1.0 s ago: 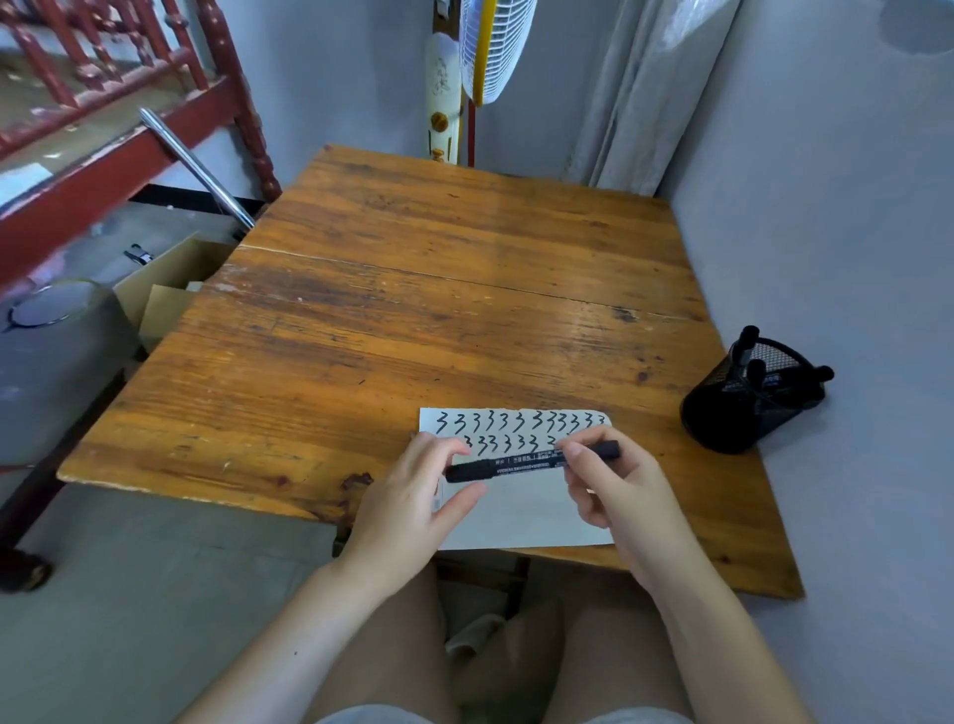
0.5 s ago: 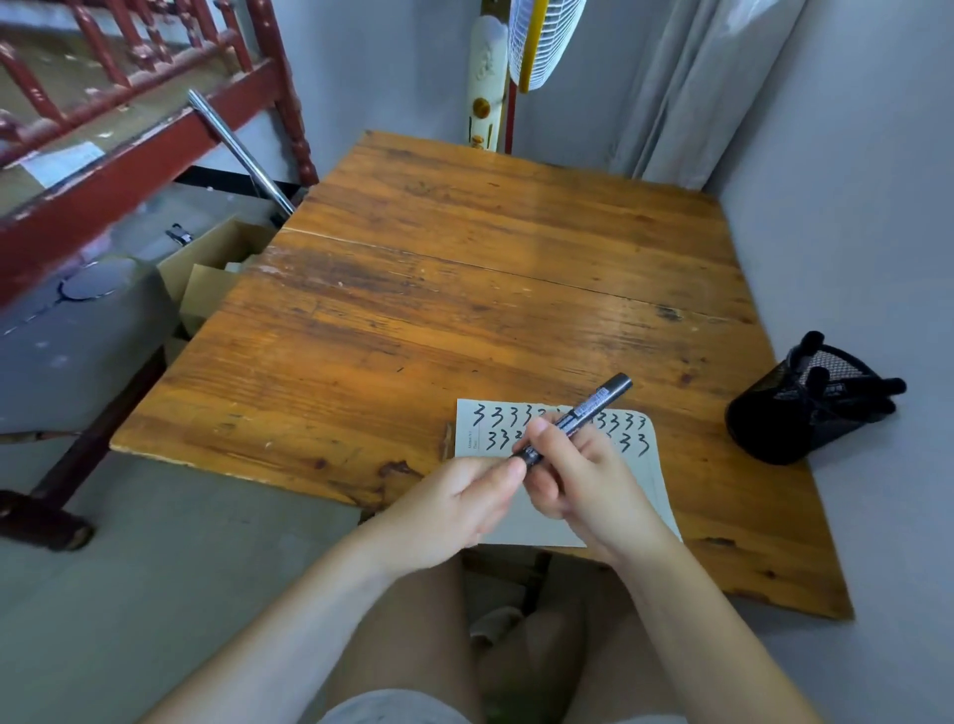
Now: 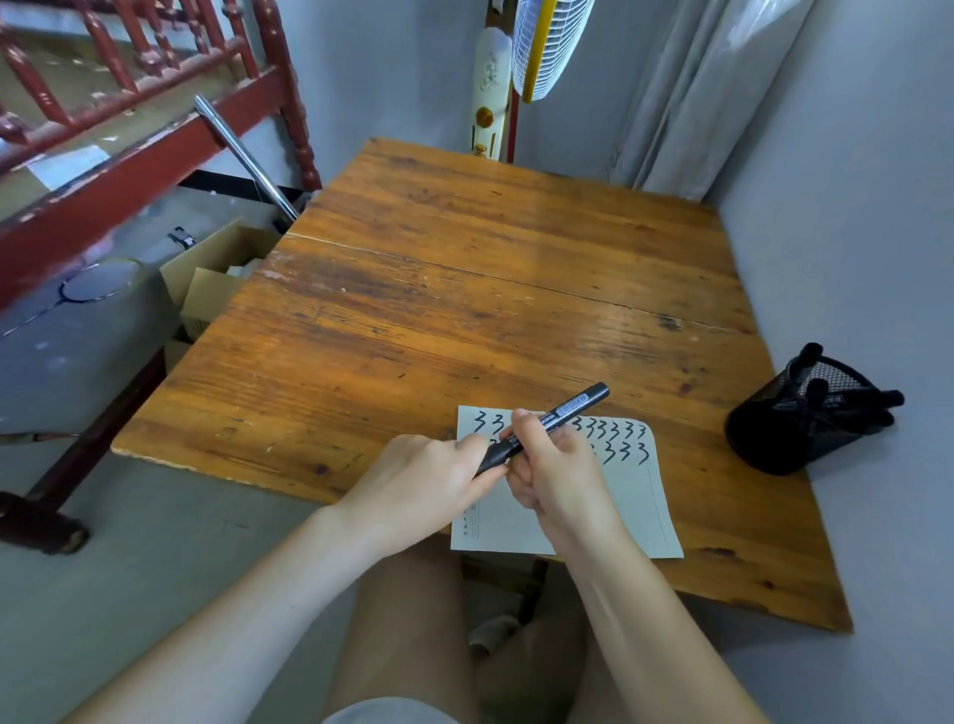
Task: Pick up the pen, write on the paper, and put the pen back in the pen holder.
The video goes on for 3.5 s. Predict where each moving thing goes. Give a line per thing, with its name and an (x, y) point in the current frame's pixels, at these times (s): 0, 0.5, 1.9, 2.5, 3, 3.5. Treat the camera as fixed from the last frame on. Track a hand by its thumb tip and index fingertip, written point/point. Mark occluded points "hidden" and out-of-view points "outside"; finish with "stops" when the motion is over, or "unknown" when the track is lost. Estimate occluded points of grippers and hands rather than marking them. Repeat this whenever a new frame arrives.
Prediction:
black marker pen: (546, 422) (585, 426) (582, 455) (580, 459) (582, 451) (747, 432)
black marker cap: (489, 458) (440, 464) (447, 498) (503, 486) (521, 486) (674, 438)
left hand: (505, 456)/(473, 459) (469, 468)/(460, 483) (470, 491)/(469, 478) (540, 490)/(508, 514) (543, 483)/(510, 487) (651, 483)/(639, 435)
right hand: (517, 408)/(517, 446) (557, 406)/(544, 431) (555, 423)/(531, 451) (549, 430)/(529, 477) (545, 434)/(531, 472) (841, 405)/(814, 404)

